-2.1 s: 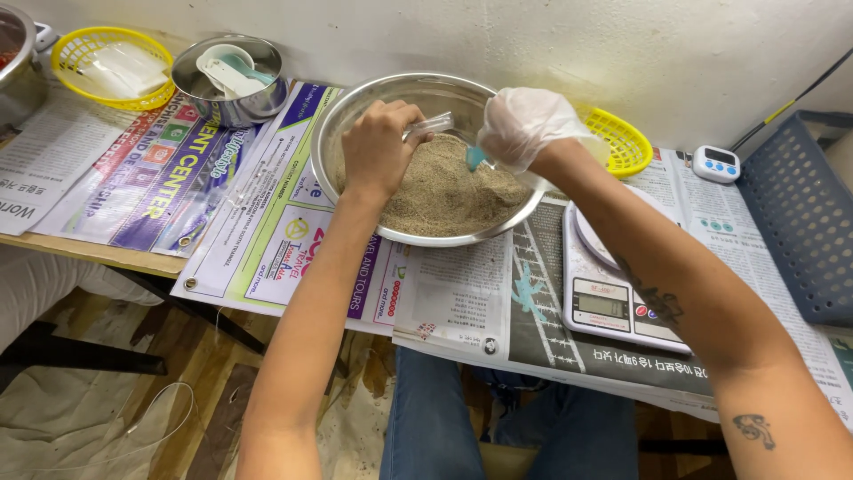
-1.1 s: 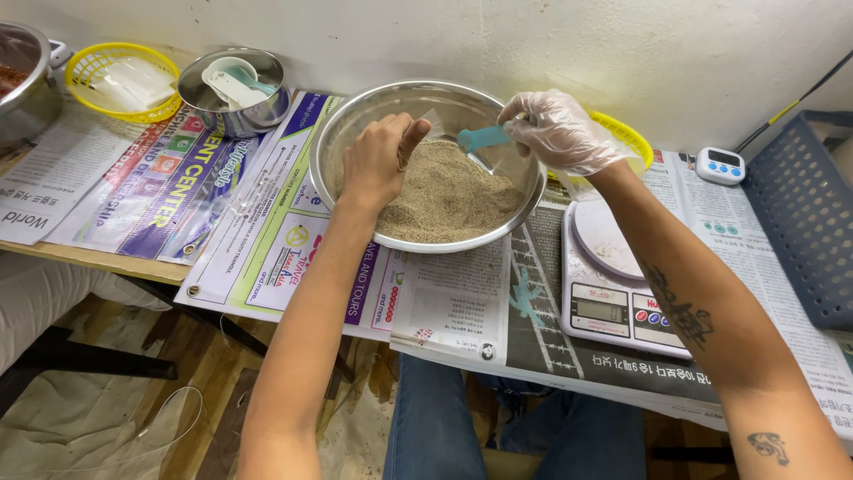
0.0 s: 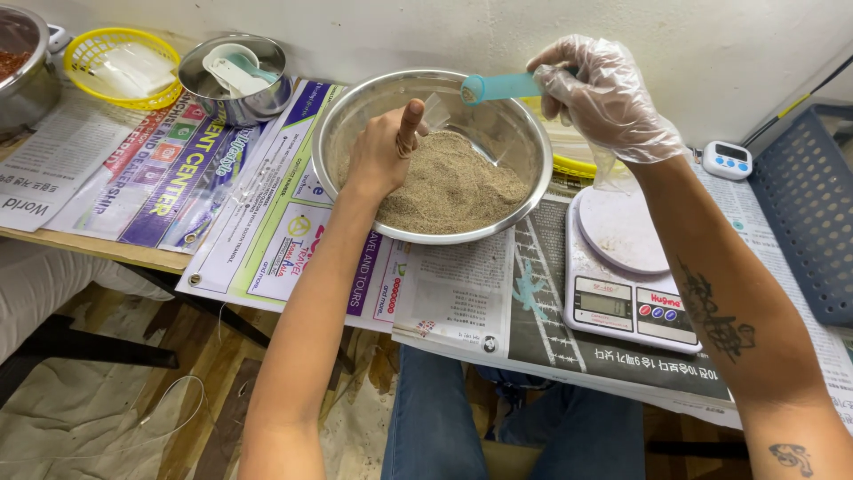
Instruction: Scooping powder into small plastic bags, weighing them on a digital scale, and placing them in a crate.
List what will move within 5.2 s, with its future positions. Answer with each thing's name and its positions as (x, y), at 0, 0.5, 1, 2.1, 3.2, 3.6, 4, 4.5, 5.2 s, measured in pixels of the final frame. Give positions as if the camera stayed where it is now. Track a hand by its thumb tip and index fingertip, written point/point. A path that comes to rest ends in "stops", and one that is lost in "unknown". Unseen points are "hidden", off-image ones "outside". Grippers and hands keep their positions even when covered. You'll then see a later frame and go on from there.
blue plastic measuring scoop: (501, 87) (470, 88) (473, 78) (479, 208) stops
small clear plastic bag: (431, 117) (430, 116) (424, 114) (662, 146) (640, 195) (660, 191) (658, 182) (642, 202) (647, 202)
left hand: (416, 105)/(425, 140) (405, 101)/(433, 139) (403, 92)/(429, 139) (664, 123)/(686, 119) (643, 164)/(624, 175) (656, 197)/(650, 180) (640, 193)/(633, 167) (643, 169)/(641, 179) (655, 195)/(642, 189)
right hand: (541, 76)/(531, 75) (508, 77)/(491, 77) (518, 65)/(506, 67) (661, 170)/(656, 169) (638, 196)/(637, 181) (662, 189)/(673, 166) (723, 180)/(706, 152) (647, 203)/(654, 178) (646, 209)/(660, 179)

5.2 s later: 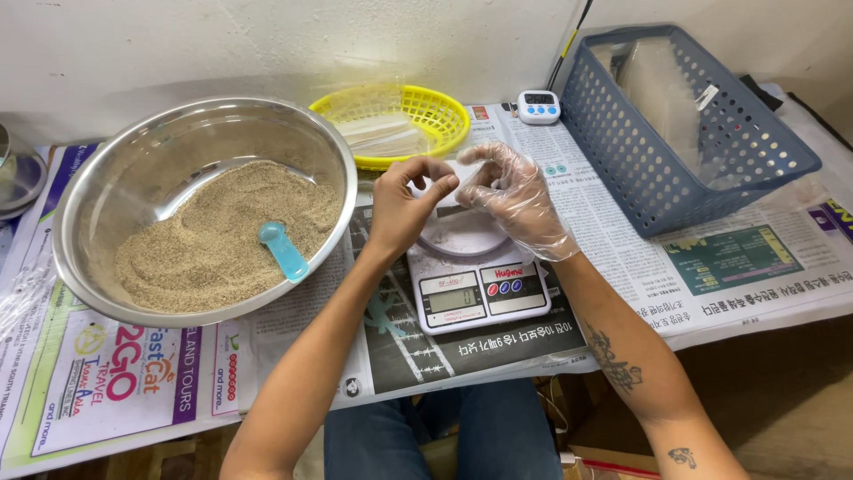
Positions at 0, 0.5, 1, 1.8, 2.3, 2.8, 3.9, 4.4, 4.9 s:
small clear plastic bag: (452, 187) (459, 194) (455, 201) (457, 209) (461, 203) (461, 206) (461, 206) (461, 206) (445, 197)
left hand: (460, 176)/(448, 171) (458, 181)/(446, 173) (443, 194)/(436, 157) (433, 167)/(430, 150) (452, 203)/(440, 165) (444, 178)/(438, 161) (464, 199)/(443, 166) (460, 198)/(438, 167) (431, 199)/(418, 165)
right hand: (454, 193)/(458, 159) (463, 182)/(465, 156) (470, 174)/(479, 155) (475, 166)/(485, 150) (476, 168)/(483, 151) (481, 165)/(488, 148) (462, 189)/(466, 161) (476, 167)/(481, 132) (478, 154)/(482, 132)

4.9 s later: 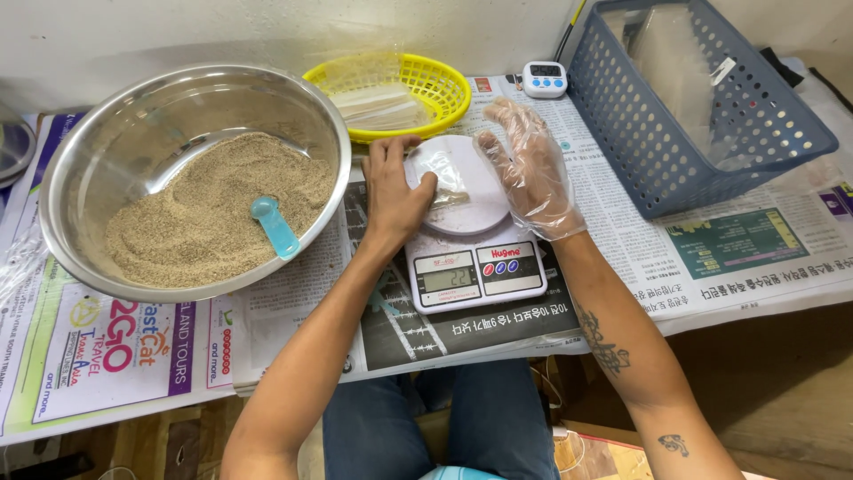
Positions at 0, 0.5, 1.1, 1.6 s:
small clear plastic bag: (443, 176) (425, 175) (521, 154) (749, 76)
left hand: (428, 177)/(416, 141) (408, 158)/(402, 119) (521, 126)/(494, 84) (767, 48)/(758, 32)
right hand: (477, 131)/(482, 108) (475, 132)/(479, 116) (520, 159)/(535, 136) (751, 93)/(748, 71)

